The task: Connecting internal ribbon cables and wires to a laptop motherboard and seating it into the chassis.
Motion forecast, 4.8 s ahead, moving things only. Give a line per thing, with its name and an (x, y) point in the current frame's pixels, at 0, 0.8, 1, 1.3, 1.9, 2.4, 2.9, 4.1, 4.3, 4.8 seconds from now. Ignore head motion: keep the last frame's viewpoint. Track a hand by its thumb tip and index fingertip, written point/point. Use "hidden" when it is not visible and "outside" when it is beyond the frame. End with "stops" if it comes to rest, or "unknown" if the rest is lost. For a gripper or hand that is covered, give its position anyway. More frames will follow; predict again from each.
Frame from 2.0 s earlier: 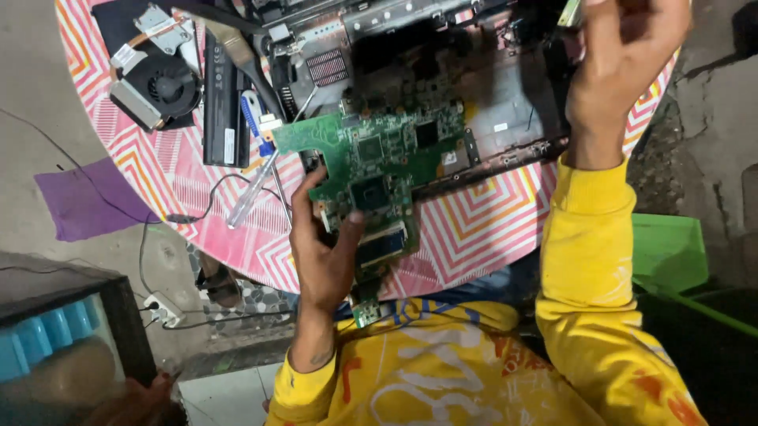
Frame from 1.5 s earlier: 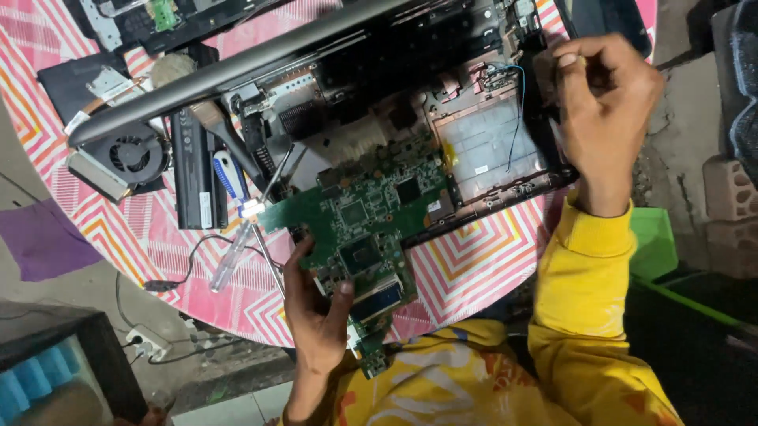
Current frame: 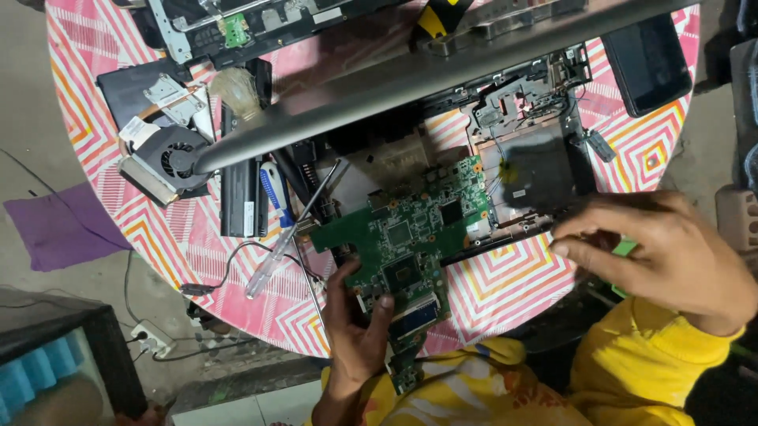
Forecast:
flat gray metal bracket: (502, 109) (505, 109) (497, 111) (503, 114) (414, 101) hidden hidden hidden hidden hidden
thin black cable with port connector: (240, 246) (240, 246) (240, 246) (240, 246) (240, 246) (240, 246) (238, 246) (205, 310) (198, 327) (225, 261)
left hand: (383, 299)/(360, 262) (382, 294)/(363, 261) (380, 295)/(361, 263) (383, 299)/(361, 261) (388, 298)/(366, 260) (368, 317)/(346, 270) (221, 275)/(215, 279) (140, 325)/(159, 312) (139, 361)/(154, 337) (218, 239)/(203, 231)
right hand: (572, 256)/(562, 246) (538, 132)/(545, 89) (517, 116)/(525, 60) (522, 106)/(530, 79) (420, 105)/(437, 93) (404, 208)/(412, 187) (378, 227)/(384, 195) (391, 216)/(393, 181) stops

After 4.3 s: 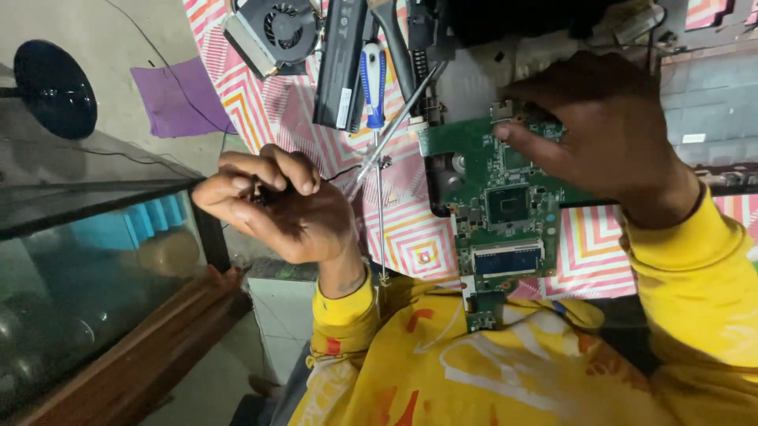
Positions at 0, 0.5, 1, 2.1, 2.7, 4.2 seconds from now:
green laptop motherboard: (509, 187) (520, 186) (512, 195) (504, 200) (522, 209) (487, 215)
thin black cable with port connector: (284, 192) (320, 129) (317, 121) (401, 169) hidden (412, 242)
clear-handled screwdriver: (388, 136) (388, 136) (388, 136) (403, 142) outside hidden
long screwdriver with blue and white handle: (379, 166) (379, 166) (379, 166) (386, 172) (328, 63) (357, 130)
left hand: (226, 206)/(243, 188) (319, 97)/(304, 85) (320, 98)/(313, 72) (382, 190)/(378, 193) (298, 9)/(288, 26) (412, 249)/(418, 229)
right hand: (501, 131)/(518, 89) (506, 130)/(523, 85) (513, 125)/(520, 89) (510, 118)/(522, 85) (515, 123)/(524, 89) (505, 119)/(510, 91)

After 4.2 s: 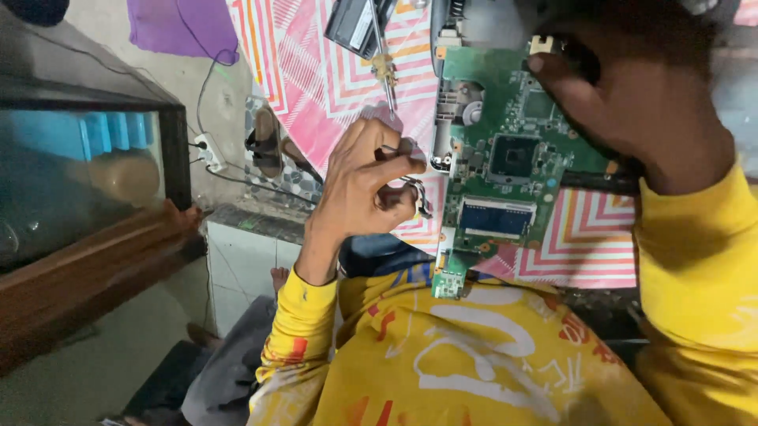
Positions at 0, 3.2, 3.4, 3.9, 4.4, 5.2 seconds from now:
thin black cable with port connector: (409, 183) (401, 216) (484, 284) (732, 315) (650, 277) (616, 249)
left hand: (408, 192)/(420, 169) (439, 219)/(428, 211) (488, 283)/(486, 277) (550, 240)/(551, 221) (660, 160)/(684, 141) (649, 175)/(669, 162)

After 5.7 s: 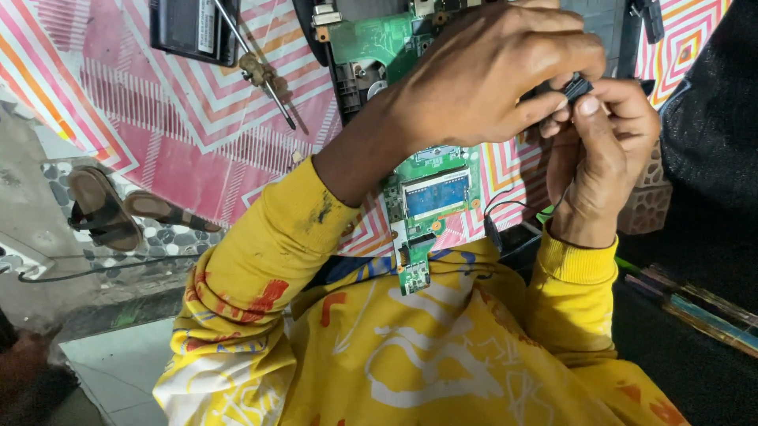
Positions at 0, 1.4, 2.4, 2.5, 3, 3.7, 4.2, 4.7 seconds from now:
green laptop motherboard: (424, 106) (429, 112) (430, 118) (429, 116) (427, 117) (430, 112) (442, 114) (453, 110)
thin black cable with port connector: (539, 178) (526, 161) (527, 165) (527, 163) (529, 163) (550, 152) (550, 152) (557, 175)
left hand: (560, 98)/(567, 79) (501, 46)/(521, 26) (515, 49)/(503, 48) (516, 49)/(503, 48) (514, 52)/(509, 52) (505, 67)/(537, 52) (523, 77)/(550, 48) (535, 65)/(573, 38)
right hand: (588, 100)/(590, 92) (532, 73)/(534, 63) (528, 77)/(533, 66) (527, 77)/(533, 66) (529, 79)/(531, 62) (626, 63)/(624, 51) (640, 133)/(624, 130) (606, 188)/(599, 172)

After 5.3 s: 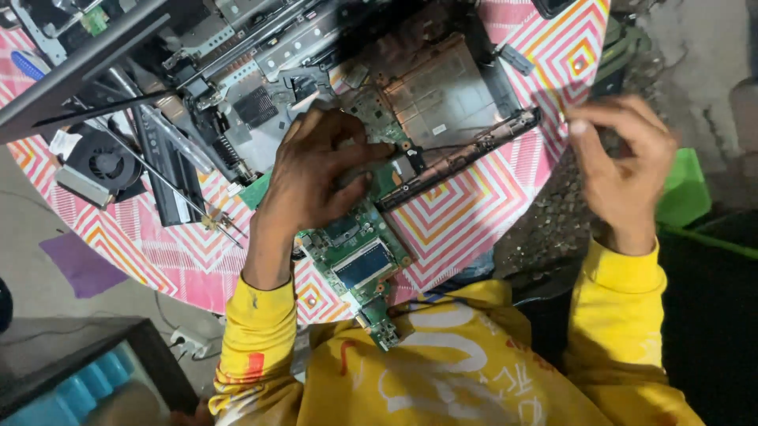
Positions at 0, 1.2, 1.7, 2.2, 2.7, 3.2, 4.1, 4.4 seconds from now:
thin black cable with port connector: (474, 142) (443, 161) stops
small black rectangular module: (515, 59) (504, 88) (487, 186) (423, 221) (424, 220) (423, 227) (419, 244) (419, 242)
left hand: (363, 183)/(386, 149) (317, 166)/(326, 153) (296, 158)/(291, 123) (287, 152)/(283, 133) (285, 149)/(281, 138) (282, 146)/(282, 138) (253, 153)/(282, 138) (268, 155)/(285, 139)
right hand: (566, 126)/(565, 112) (472, 106)/(466, 89) (450, 183)/(462, 171) (391, 209)/(390, 193) (392, 207)/(385, 187) (386, 211)/(380, 184) (392, 232)/(391, 187) (398, 233)/(392, 210)

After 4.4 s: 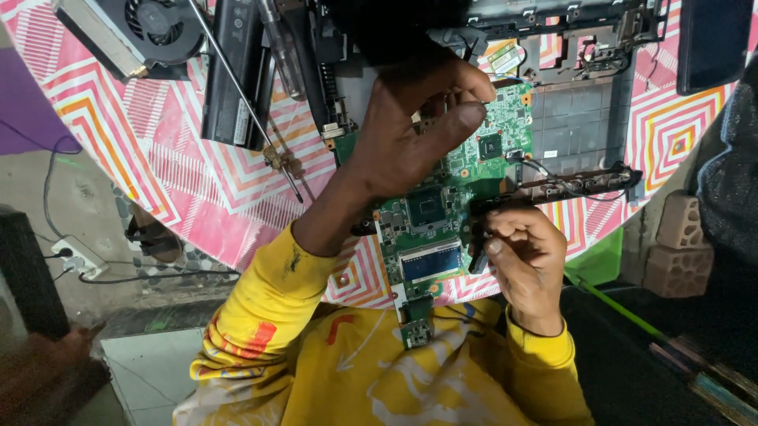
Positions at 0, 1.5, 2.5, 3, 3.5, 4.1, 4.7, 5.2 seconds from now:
green laptop motherboard: (426, 187) (430, 186) (429, 189) (426, 194) (423, 199) (476, 163) (559, 225) (400, 218)
small black rectangular module: (481, 254) (489, 247) (488, 249) (492, 250) (512, 253) (563, 220) (565, 225) (567, 229)
left hand: (480, 116)/(490, 102) (437, 358)/(462, 311) (470, 136)/(454, 115) unknown
right hand: (489, 244)/(496, 219) (491, 231)/(503, 225) (492, 238)/(500, 220) (495, 231)/(504, 222) (522, 245)/(525, 232) (578, 197)/(578, 175) (582, 204)/(592, 150) (575, 210)/(578, 202)

